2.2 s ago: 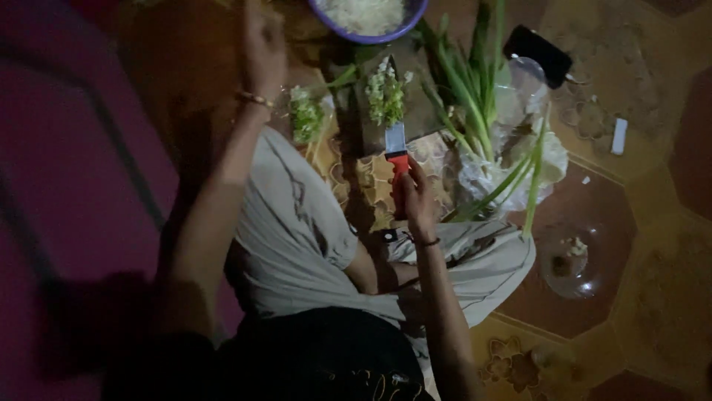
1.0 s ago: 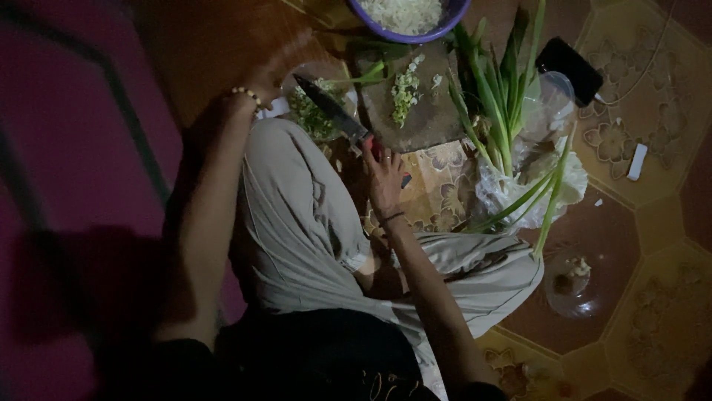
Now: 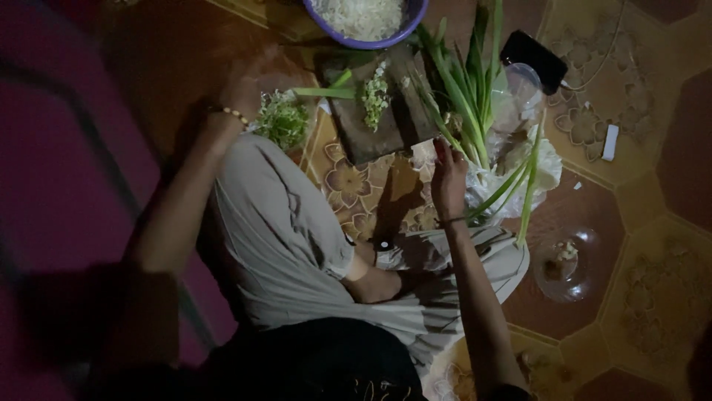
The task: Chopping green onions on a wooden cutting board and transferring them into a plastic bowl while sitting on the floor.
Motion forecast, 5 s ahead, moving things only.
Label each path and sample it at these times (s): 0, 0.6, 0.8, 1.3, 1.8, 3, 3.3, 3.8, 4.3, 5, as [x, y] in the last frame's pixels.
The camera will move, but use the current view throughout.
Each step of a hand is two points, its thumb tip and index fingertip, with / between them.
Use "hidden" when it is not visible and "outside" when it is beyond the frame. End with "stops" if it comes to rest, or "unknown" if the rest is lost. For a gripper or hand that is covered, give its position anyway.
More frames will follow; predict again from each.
kitchen knife with red handle: [432, 128] [422, 123] [429, 110] [431, 114] [429, 121] [367, 149] [374, 151] [391, 159] [360, 143] [319, 138]
chopped green onion pieces: [376, 97] [376, 97] [376, 97] [376, 97] [370, 109] [362, 106] [370, 106] [393, 116] [348, 90] [365, 103]
short green onion stalk: [324, 91] [338, 93] [344, 90] [339, 78] [337, 83] [321, 87] stops
left hand: [267, 71]/[272, 51] [327, 94]/[337, 80] [336, 86]/[330, 97] [323, 77]/[324, 74] [323, 77]/[321, 77] [349, 109]/[359, 99] [354, 104]/[365, 96] [364, 108]/[379, 90] [225, 36]/[205, 11] [235, 115]/[237, 115]
right hand: [438, 163]/[437, 139] [434, 160]/[429, 137] [444, 143]/[437, 121] [447, 149]/[445, 128] [450, 148]/[441, 126] [375, 178]/[377, 162] [381, 180]/[381, 165] [397, 190]/[396, 172] [374, 177]/[372, 157] [339, 163]/[329, 146]

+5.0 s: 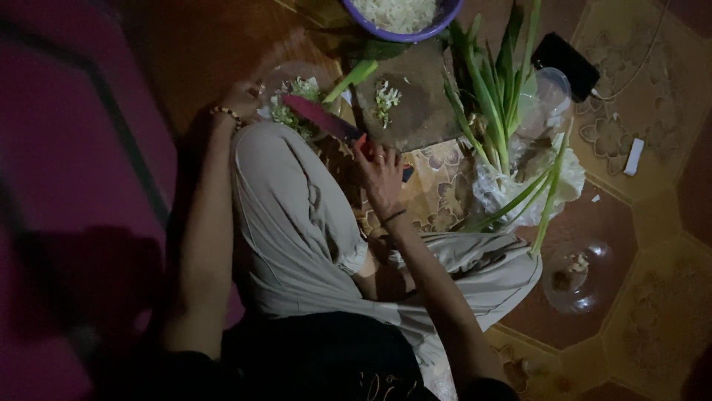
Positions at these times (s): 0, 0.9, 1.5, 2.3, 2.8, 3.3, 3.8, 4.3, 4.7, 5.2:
kitchen knife with red handle: [345, 133] [395, 159] [393, 150] [447, 129] [421, 157] [419, 157] [430, 151] [422, 171] [409, 164] [400, 153]
chopped green onion pieces: [386, 101] [386, 101] [386, 101] [386, 101] [404, 101] [408, 99] [405, 96] [403, 104] [402, 109] [396, 104]
left hand: [260, 101]/[261, 101] [261, 78]/[249, 60] [319, 68]/[326, 47] [326, 73]/[333, 56] [327, 73]/[335, 55] [330, 73]/[337, 57] [328, 76]/[336, 61] [383, 96]/[400, 84] [381, 108]/[401, 89] [383, 109]/[395, 87]
right hand: [362, 160]/[354, 141] [414, 191]/[414, 172] [405, 177]/[411, 160] [461, 159]/[456, 138] [441, 192]/[439, 168] [437, 189]/[434, 169] [443, 186]/[447, 165] [420, 203]/[429, 186] [409, 190]/[416, 176] [403, 183]/[409, 166]

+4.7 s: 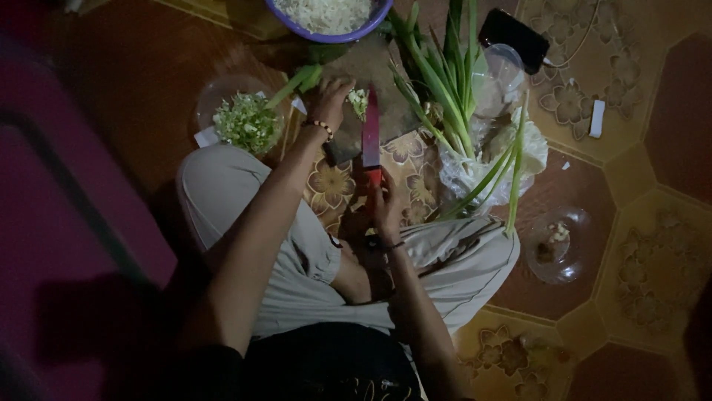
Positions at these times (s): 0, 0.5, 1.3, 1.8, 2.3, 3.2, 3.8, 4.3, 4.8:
kitchen knife with red handle: [372, 156] [362, 147] [356, 146] [356, 146] [359, 150] [348, 144] [298, 140] [317, 143] [320, 157]
chopped green onion pieces: [357, 102] [350, 98] [349, 96] [350, 96] [356, 96] [332, 93] [237, 111] [240, 110] [249, 110]
left hand: [338, 105]/[353, 82] [340, 105]/[348, 81] [337, 102]/[347, 75] [343, 93]/[344, 67] [353, 94]/[355, 64] [207, 40]/[184, 19] [173, 39]/[162, 20] [205, 112]/[206, 122] [211, 105]/[212, 107]
right hand: [376, 182]/[381, 167] [370, 176]/[373, 158] [364, 177]/[368, 159] [366, 174]/[370, 158] [366, 176]/[374, 162] [362, 178]/[361, 161] [322, 169]/[309, 143] [342, 177]/[328, 161] [351, 183]/[337, 171]

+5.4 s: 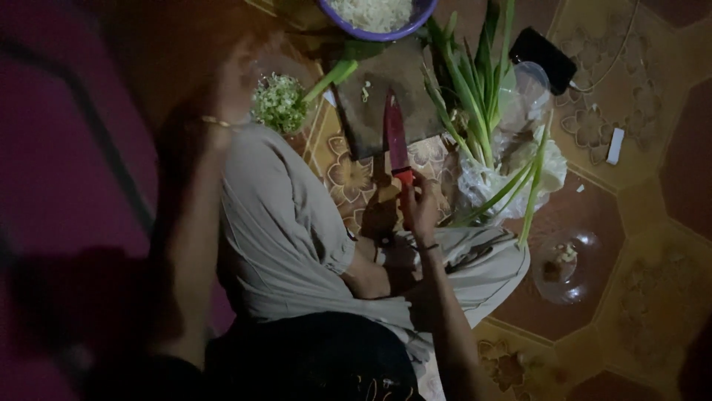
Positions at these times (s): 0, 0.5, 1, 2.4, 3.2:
kitchen knife with red handle: [399, 159] [397, 169] [383, 167] [369, 147] [404, 194]
clear plastic bowl for chopped onions: [278, 99] [278, 99] [278, 99] [271, 89] [245, 53]
chopped green onion pieces: [278, 102] [278, 102] [278, 102] [275, 96] [251, 60]
left hand: [261, 71]/[248, 39] [368, 107]/[381, 75] [372, 88]/[377, 80] [239, 93]/[239, 74] [223, 56]/[217, 57]
right hand: [408, 185]/[412, 172] [402, 197]/[404, 183] [392, 194]/[393, 181] [396, 185]/[385, 163] [426, 224]/[420, 206]

